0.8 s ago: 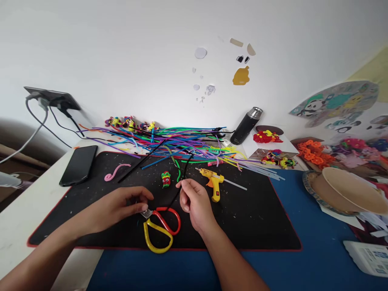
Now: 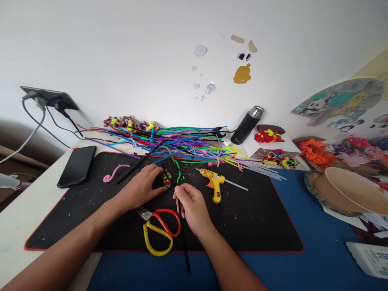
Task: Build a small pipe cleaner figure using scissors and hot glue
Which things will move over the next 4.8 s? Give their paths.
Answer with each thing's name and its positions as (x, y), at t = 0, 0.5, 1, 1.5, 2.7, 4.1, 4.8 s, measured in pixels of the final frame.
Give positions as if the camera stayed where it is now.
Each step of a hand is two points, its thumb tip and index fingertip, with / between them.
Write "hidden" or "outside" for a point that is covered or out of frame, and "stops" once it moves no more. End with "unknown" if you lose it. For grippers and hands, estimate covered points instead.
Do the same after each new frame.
long black pipe cleaner: (181, 217) (182, 213) (182, 218) (182, 218) (180, 219) (183, 230) (185, 234)
small green and red pipe cleaner figure: (167, 179) (160, 173) (154, 168) (156, 170) (149, 165) (165, 178) (161, 176)
left hand: (166, 186)/(167, 174) (165, 178)/(162, 165) (159, 174)/(157, 160) (160, 175)/(158, 160) (157, 171)/(157, 161) (169, 186)/(170, 177) (167, 182)/(169, 170)
right hand: (175, 185)/(176, 199) (176, 185)/(178, 198) (174, 187)/(177, 201) (173, 187)/(176, 201) (170, 190)/(172, 202) (167, 190)/(169, 204) (168, 192)/(168, 200)

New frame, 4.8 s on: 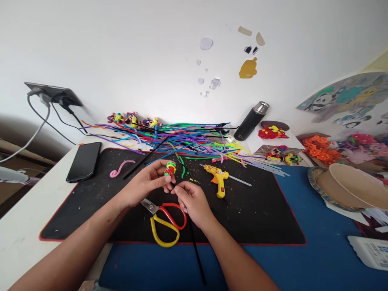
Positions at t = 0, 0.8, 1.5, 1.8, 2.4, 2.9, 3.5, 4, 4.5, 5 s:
small green and red pipe cleaner figure: (170, 171) (177, 177) (177, 178) (176, 177) (176, 177) (177, 177) (177, 177) (171, 171) stops
left hand: (173, 177)/(174, 166) (177, 186)/(177, 170) (176, 185)/(177, 170) (176, 184)/(176, 169) (175, 184)/(176, 169) (175, 184)/(176, 169) (175, 184)/(176, 170) (172, 177)/(171, 166) (168, 170)/(167, 155) (181, 184)/(183, 186)
right hand: (174, 187)/(174, 195) (183, 180)/(182, 190) stops

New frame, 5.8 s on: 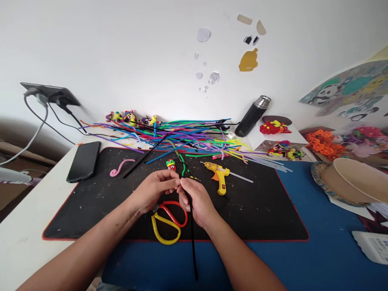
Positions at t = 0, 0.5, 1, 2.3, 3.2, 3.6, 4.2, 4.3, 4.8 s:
long black pipe cleaner: (193, 228) (172, 230) (147, 213) (142, 213) (119, 210) (115, 209) (101, 210) (103, 213) (114, 215)
scissors with red and yellow handles: (161, 213) (161, 213) (161, 213) (161, 213) (163, 212) (164, 210) (168, 206) (169, 207) (170, 211)
left hand: (182, 181)/(179, 184) (180, 177)/(176, 180) (183, 186)/(179, 191) (176, 189)/(172, 193) (157, 169)/(153, 175) (151, 169)/(149, 175) (136, 174)/(134, 180) (138, 181)/(135, 189) (150, 178)/(150, 182)
right hand: (181, 178)/(180, 192) (187, 173)/(184, 185) (182, 178)/(183, 183) (176, 182)/(178, 189) (165, 228)/(163, 215) (171, 220)/(168, 208) (170, 219)/(174, 213) (167, 216)/(176, 213) (162, 215)/(162, 207)

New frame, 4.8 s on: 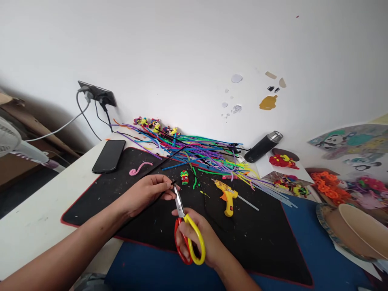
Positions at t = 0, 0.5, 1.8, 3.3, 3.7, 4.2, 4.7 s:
long black pipe cleaner: (141, 212) (137, 199) hidden hidden hidden (110, 209) (121, 198)
scissors with red and yellow handles: (183, 221) (181, 215) (174, 209) (176, 207) (176, 206) (175, 208) (184, 208)
left hand: (176, 185)/(171, 188) (169, 178)/(164, 182) (161, 187)/(160, 194) (154, 193)/(159, 195) (153, 194)/(159, 197) (149, 195)/(147, 202) (153, 185)/(154, 186)
right hand: (180, 222)/(174, 215) (182, 213)/(169, 215) (166, 203)/(166, 217) (163, 203)/(170, 219) (164, 202)/(166, 216) (163, 208)/(167, 217) (180, 202)/(174, 215)

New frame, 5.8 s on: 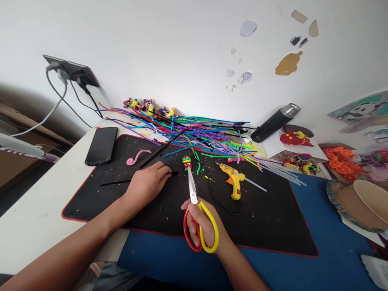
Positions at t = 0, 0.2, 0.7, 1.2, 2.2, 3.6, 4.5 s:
scissors with red and yellow handles: (196, 209) (192, 211) (190, 215) (182, 218) (181, 208) (180, 203) (180, 202)
right hand: (189, 202)/(183, 209) (185, 205)/(178, 212) (184, 208)/(175, 216) (179, 209)/(168, 220) (174, 196)/(168, 211) (170, 196)/(168, 210) (169, 199)/(170, 212)

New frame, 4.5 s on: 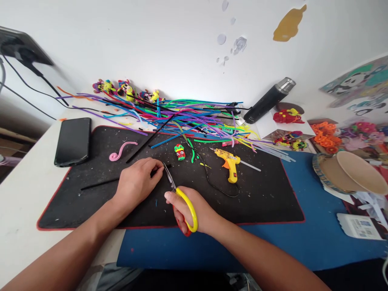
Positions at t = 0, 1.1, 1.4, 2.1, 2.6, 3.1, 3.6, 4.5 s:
long black pipe cleaner: (125, 178) (127, 178) (127, 178) (127, 178) (126, 178) (120, 180) (125, 166) (132, 168)
scissors with red and yellow handles: (177, 194) (177, 195) (177, 194) (176, 194) (177, 194) (176, 195) (200, 185) (235, 156)
left hand: (160, 168)/(160, 170) (161, 168)/(161, 170) (161, 168)/(161, 170) (162, 168)/(162, 171) (161, 168)/(162, 171) (160, 164)/(160, 168) (162, 145)/(165, 144) (192, 165)/(190, 165)
right hand: (164, 192)/(168, 204) (167, 201)/(178, 212) (168, 201)/(171, 208) (168, 201)/(170, 208) (168, 202)/(173, 210) (166, 202)/(169, 209) (192, 184)/(187, 188) (229, 149)/(222, 155)

